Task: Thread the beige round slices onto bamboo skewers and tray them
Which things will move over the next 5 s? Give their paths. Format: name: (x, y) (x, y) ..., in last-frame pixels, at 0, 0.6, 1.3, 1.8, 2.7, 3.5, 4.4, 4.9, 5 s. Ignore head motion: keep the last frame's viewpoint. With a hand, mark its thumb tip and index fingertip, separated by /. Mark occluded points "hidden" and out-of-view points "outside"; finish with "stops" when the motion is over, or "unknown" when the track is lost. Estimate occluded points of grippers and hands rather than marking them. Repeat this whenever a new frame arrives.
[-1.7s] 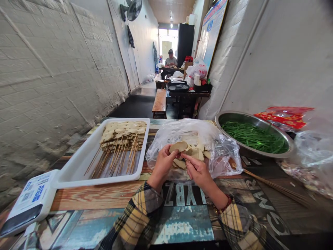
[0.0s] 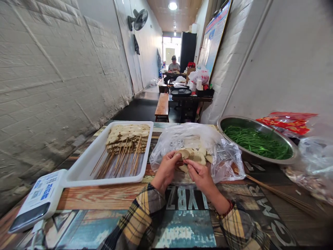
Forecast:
bamboo skewer: hidden (185, 163) (186, 164) (185, 164) (186, 164) hidden (201, 150) (199, 149) (197, 151)
beige round slice: (182, 154) (182, 156) (184, 156) (184, 156) (186, 157) (185, 156) (200, 152) (198, 151) (196, 152)
beige round slice: hidden hidden hidden hidden hidden hidden (182, 163) (183, 157) (181, 155)
left hand: (183, 154)/(183, 155) (181, 154)/(183, 157) (184, 155)/(184, 159) (183, 154)/(185, 158) (186, 155)/(187, 157) (186, 155)/(187, 160) (182, 170)/(185, 166) (182, 156)/(181, 161) (180, 152)/(179, 158)

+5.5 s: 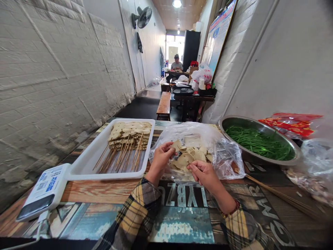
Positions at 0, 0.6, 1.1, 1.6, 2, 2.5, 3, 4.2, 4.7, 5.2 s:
beige round slice: (176, 147) (174, 146) (175, 145) (176, 146) (176, 146) (175, 147) (175, 150) (180, 150) (180, 153) (178, 153)
left hand: (177, 148)/(176, 144) (173, 146)/(173, 145) (174, 146)/(173, 145) (177, 147)/(176, 147) (176, 148)/(175, 148) (174, 148)/(173, 149) (176, 149)/(175, 151) (178, 151)/(180, 153) (181, 150)/(182, 151) (176, 147)/(177, 148)

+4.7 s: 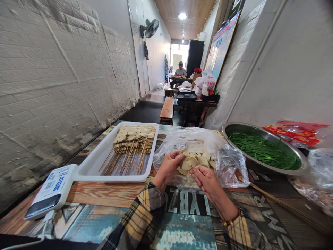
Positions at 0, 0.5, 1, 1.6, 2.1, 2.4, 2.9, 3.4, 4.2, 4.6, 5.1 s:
bamboo skewer: (190, 168) (188, 168) (188, 168) (189, 167) (193, 164) (193, 164) (206, 154) (199, 155) (204, 155) (200, 155) (193, 168)
beige round slice: (190, 165) (187, 163) (186, 162) (189, 163) (193, 162) (192, 162) (207, 154) (197, 156) (202, 154) (199, 156) (191, 168)
beige round slice: (184, 157) (182, 157) (182, 158) (185, 159) (190, 159) (189, 159) (205, 147) (197, 148) (201, 148) (197, 149) (187, 162)
beige round slice: hidden hidden hidden hidden hidden hidden hidden hidden (193, 164) (181, 152) (175, 149)
left hand: (185, 155)/(185, 156) (181, 151)/(181, 152) (181, 152)/(182, 154) (186, 154)/(185, 158) (189, 157)/(189, 154) (190, 158)/(188, 155) (187, 158)/(187, 158) (193, 167)/(195, 164) (192, 166)/(192, 167) (182, 153)/(180, 152) (176, 151)/(174, 149)
right hand: (193, 167)/(190, 174) (191, 170)/(188, 175) (190, 171)/(187, 176) (191, 169)/(189, 175) (194, 165)/(191, 171) (194, 165)/(191, 172) (209, 158)/(205, 162) (200, 160)/(196, 165) (204, 158)/(200, 163) (203, 161)/(199, 166) (196, 170)/(193, 177)

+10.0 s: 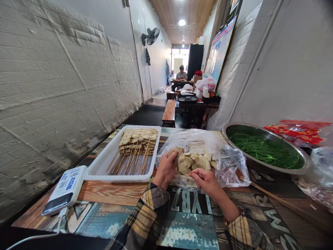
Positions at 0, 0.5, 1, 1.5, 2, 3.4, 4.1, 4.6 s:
bamboo skewer: (188, 170) (189, 170) (191, 169) (192, 169) (207, 153) (195, 166) (196, 174) (196, 173)
beige round slice: (186, 167) (186, 166) (188, 167) (191, 166) (208, 156) (195, 168) (195, 175) (195, 174)
beige round slice: (183, 161) (183, 161) (185, 162) (189, 162) (206, 150) (192, 161) (190, 169) (190, 169)
beige round slice: (178, 152) (179, 153) (182, 155) (185, 158) (204, 145) (188, 156) (186, 165) (185, 165)
small beige round slice: hidden hidden hidden hidden (181, 156) (177, 153) stops
left hand: (179, 152)/(181, 151) (180, 152)/(182, 152) (183, 153)/(185, 153) (187, 155)/(189, 156) (182, 153)/(182, 154) (177, 151)/(176, 151) stops
right hand: (191, 173)/(189, 178) (192, 173)/(190, 179) (192, 172)/(191, 178) (192, 171)/(192, 178) (210, 161)/(207, 165) (200, 170)/(199, 177) (199, 179)/(199, 185) (199, 178)/(199, 185)

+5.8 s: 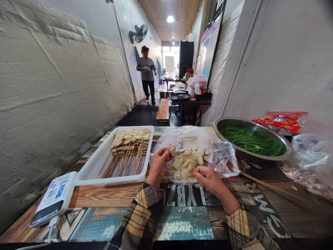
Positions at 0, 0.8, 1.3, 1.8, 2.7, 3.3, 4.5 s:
bamboo skewer: (189, 168) (267, 214) outside outside outside outside outside
beige round slice: (188, 169) (268, 218) outside outside outside outside outside
beige round slice: (184, 164) (260, 205) outside outside outside outside outside
beige round slice: (180, 161) (252, 193) outside outside outside outside outside
small beige round slice: (171, 149) (246, 170) outside outside outside outside outside
left hand: (171, 150)/(170, 150) (248, 175)/(242, 173) outside outside outside outside outside
right hand: (192, 173)/(193, 178) (281, 232)/(276, 241) outside outside outside outside outside

